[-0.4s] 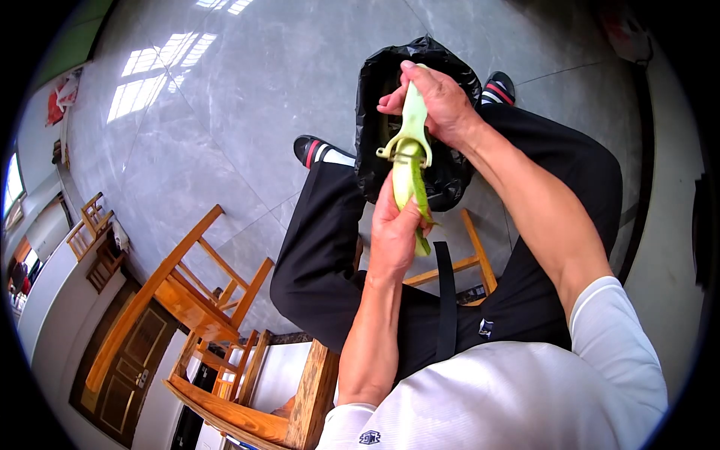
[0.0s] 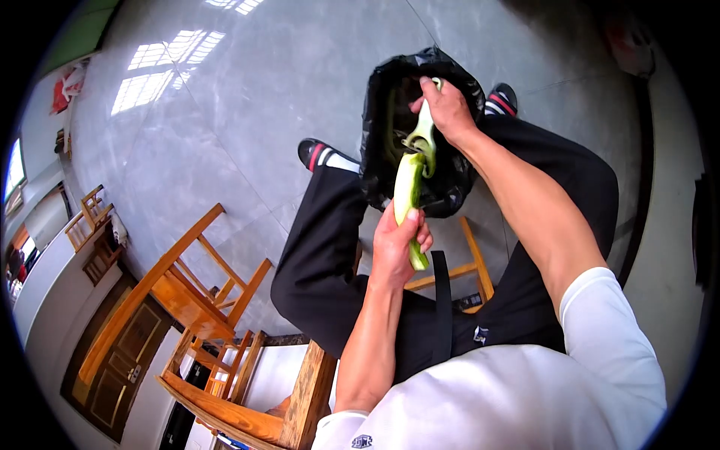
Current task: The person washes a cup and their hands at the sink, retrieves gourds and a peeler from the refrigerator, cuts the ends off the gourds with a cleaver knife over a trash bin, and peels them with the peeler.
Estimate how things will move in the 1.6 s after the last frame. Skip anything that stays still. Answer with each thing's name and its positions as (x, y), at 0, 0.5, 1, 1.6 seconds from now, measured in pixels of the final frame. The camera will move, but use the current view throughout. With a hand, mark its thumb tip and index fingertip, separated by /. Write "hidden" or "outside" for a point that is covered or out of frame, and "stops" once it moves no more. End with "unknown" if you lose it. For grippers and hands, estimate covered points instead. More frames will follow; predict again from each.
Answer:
partly peeled green gourd: (408, 210) (394, 214) (357, 305) (320, 372)
light green vegetable peeler: (424, 129) (406, 119) (234, 344) outside
left hand: (415, 210)/(418, 202) (397, 208)/(402, 206) (364, 303)/(367, 298) (335, 385)/(326, 363)
right hand: (421, 80)/(421, 96) (389, 114)/(392, 108) (284, 355)/(259, 365) outside

